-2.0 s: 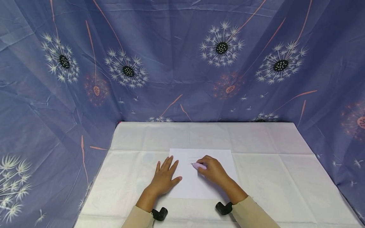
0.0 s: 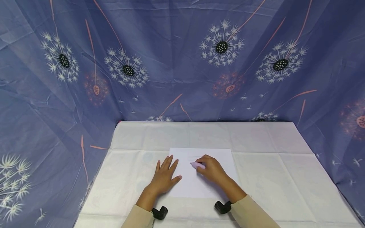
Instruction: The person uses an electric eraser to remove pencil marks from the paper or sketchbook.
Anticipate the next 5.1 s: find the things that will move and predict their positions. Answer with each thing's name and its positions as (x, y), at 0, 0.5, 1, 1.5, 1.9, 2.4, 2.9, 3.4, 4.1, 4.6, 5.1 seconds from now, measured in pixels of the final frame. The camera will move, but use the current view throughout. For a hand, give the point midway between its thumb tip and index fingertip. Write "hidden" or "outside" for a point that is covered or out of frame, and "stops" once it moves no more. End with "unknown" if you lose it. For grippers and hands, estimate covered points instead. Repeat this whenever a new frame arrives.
lavender electric eraser: (198, 165) (196, 166) (199, 166) (200, 165) (199, 165) (196, 166) (198, 166) (196, 165) (205, 163) (213, 161) (214, 163)
right hand: (200, 166) (198, 167) (201, 167) (201, 167) (201, 166) (198, 167) (200, 167) (198, 167) (206, 163) (215, 162) (216, 164)

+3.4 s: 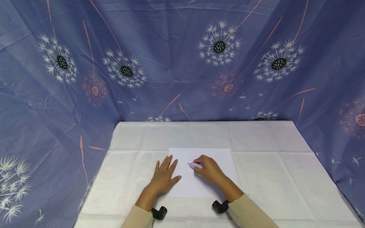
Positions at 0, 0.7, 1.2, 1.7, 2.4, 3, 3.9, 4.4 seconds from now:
lavender electric eraser: (195, 165) (204, 162) (213, 160) (213, 163) (211, 163) stops
right hand: (197, 167) (206, 163) (214, 161) (215, 163) (213, 163) stops

